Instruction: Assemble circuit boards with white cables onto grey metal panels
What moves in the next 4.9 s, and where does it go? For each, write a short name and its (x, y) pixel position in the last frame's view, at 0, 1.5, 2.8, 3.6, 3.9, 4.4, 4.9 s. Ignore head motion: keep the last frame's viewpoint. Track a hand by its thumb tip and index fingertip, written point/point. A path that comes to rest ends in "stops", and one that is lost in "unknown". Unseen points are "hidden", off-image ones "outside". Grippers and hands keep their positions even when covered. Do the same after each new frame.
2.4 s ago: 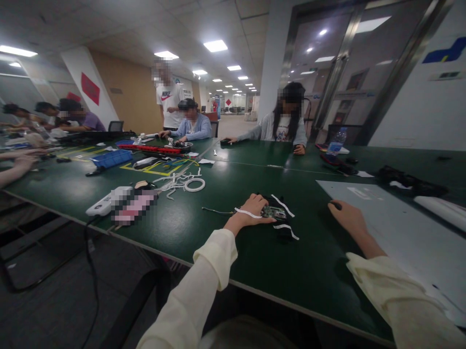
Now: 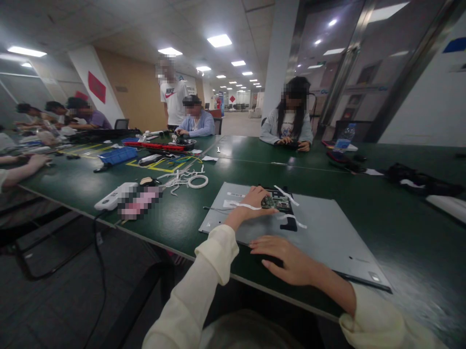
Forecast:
left hand: (278, 214)/(272, 199) (277, 222)/(272, 205) (274, 228)/(269, 198) stops
right hand: (265, 263)/(251, 256) (265, 260)/(252, 256) (262, 258)/(248, 251) (263, 258)/(249, 253) (263, 258)/(249, 253) (293, 211)/(286, 211) (298, 212)/(295, 207)

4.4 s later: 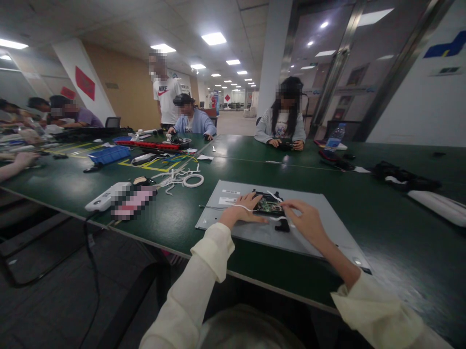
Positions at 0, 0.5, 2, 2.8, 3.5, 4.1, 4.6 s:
white tape strip: (240, 206) (241, 206) (262, 201) stops
left hand: (268, 224)/(263, 196) (267, 224)/(263, 196) (274, 199)/(272, 200) (274, 198)/(272, 199) (274, 197)/(276, 194) stops
right hand: (286, 208)/(280, 207) (291, 208)/(289, 204) (290, 207)/(287, 208) (287, 211)/(284, 212) (297, 212)/(290, 214) (287, 221)/(289, 225) (287, 220)/(288, 221)

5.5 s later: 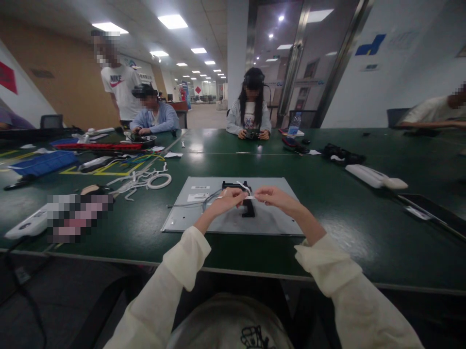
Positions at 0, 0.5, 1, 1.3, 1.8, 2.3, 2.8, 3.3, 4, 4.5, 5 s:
white tape strip: (228, 204) (227, 210) (229, 209) (227, 209) (226, 209) (231, 200) (237, 189) (225, 190) (215, 196) stops
left hand: (248, 194)/(243, 205) (244, 205)/(241, 209) (245, 207)/(239, 210) (239, 206)/(234, 209) (240, 208)/(236, 209) (236, 207)/(235, 209) (243, 196)/(243, 195) (222, 183)/(222, 191) (214, 191)/(212, 194) (214, 191)/(210, 193) (211, 188)/(209, 191)
right hand: (254, 198)/(256, 200) (256, 203)/(253, 200) (257, 204)/(257, 200) (258, 203)/(254, 197) (241, 214)/(235, 211) (253, 198)/(249, 197) (251, 199)/(246, 198) (236, 200)/(231, 200) (220, 203)/(217, 204) (217, 211)/(217, 214) (211, 229)/(205, 219)

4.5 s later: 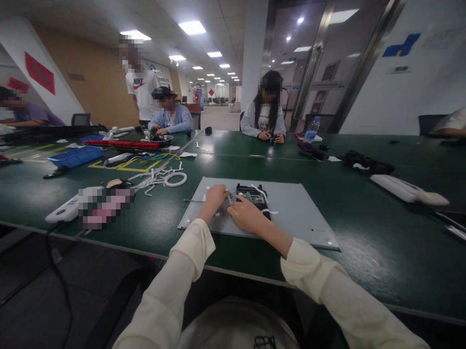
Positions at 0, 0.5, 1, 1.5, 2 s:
grey metal panel: (253, 207) (253, 207) (255, 209) (274, 201) (329, 204)
right hand: (232, 213)/(232, 215) (228, 230)/(221, 219) (227, 236)/(219, 221) (237, 211)/(233, 201) (276, 191)/(276, 184)

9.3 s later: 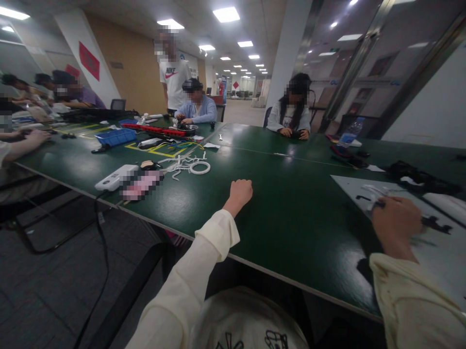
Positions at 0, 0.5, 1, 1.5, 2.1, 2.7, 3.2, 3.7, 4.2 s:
green circuit board with black bracket and cables: (408, 210) (417, 211) (351, 203) (286, 196) (272, 203) (269, 206) (272, 210) (275, 207) (276, 205)
left hand: (251, 186)/(250, 189) (251, 187)/(250, 189) (251, 187)/(250, 189) (249, 183)/(248, 185) (260, 185)/(255, 191) (267, 197)/(260, 198) (268, 195)/(260, 198) (272, 191)/(266, 193) (267, 180)/(264, 188)
right hand: (375, 205)/(372, 201) (389, 201)/(393, 197) unknown

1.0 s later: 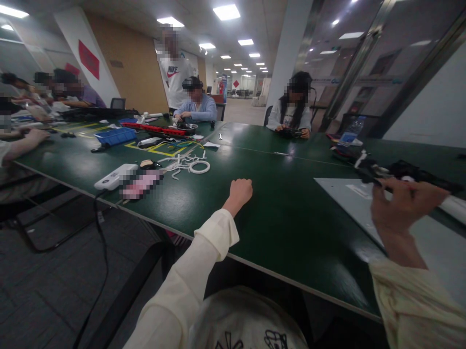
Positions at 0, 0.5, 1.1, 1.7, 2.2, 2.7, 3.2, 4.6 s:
green circuit board with black bracket and cables: (351, 203) (286, 196) (272, 202) (268, 205) (272, 209) (275, 206) (276, 204) (290, 200)
left hand: (250, 186)/(249, 189) (249, 182)/(247, 185) (260, 184)/(255, 190) (266, 196)/(260, 198) (267, 195)/(259, 197) (272, 190)/(265, 193) (266, 180)/(264, 187) (267, 187)/(265, 188)

